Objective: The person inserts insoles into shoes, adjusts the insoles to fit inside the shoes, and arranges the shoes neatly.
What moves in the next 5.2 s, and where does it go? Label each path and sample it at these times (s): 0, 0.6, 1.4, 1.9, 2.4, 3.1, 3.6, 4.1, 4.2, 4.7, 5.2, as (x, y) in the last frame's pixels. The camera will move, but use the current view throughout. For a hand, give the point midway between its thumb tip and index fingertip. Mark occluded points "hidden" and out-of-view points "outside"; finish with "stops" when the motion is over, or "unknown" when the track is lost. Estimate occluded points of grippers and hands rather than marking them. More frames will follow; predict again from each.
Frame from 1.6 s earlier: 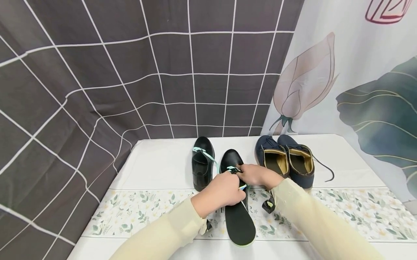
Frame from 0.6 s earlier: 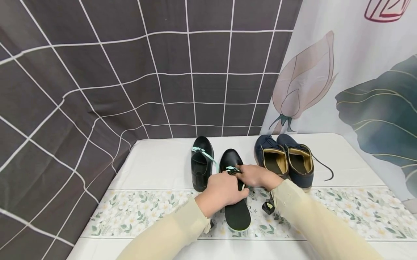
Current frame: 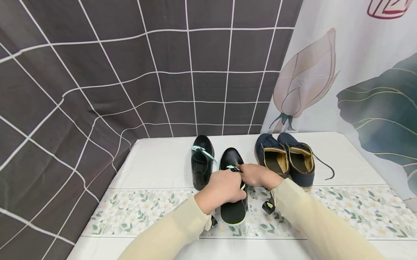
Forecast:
left hand: (240, 193) (241, 188) (245, 189) (245, 191) (241, 188) (246, 192) (246, 198) (245, 193) (245, 194) (247, 207) (244, 211)

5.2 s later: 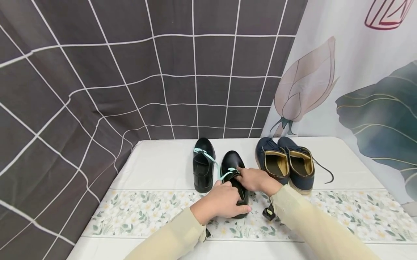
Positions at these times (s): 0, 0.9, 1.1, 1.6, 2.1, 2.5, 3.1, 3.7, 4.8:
black leather shoe with mint laces: (235, 181) (234, 182) (234, 182) (234, 183) (234, 183) (234, 183) (234, 173) (209, 160) (161, 148)
black insole with green edge: hidden hidden hidden hidden hidden (236, 189) (237, 185) (213, 176) (164, 162)
left hand: (245, 212) (247, 210) (247, 211) (241, 199) (225, 190) (224, 191) (227, 188) (209, 178) (160, 164)
right hand: (239, 173) (239, 173) (239, 173) (240, 172) (239, 191) (235, 210) (238, 211) (213, 205) (166, 184)

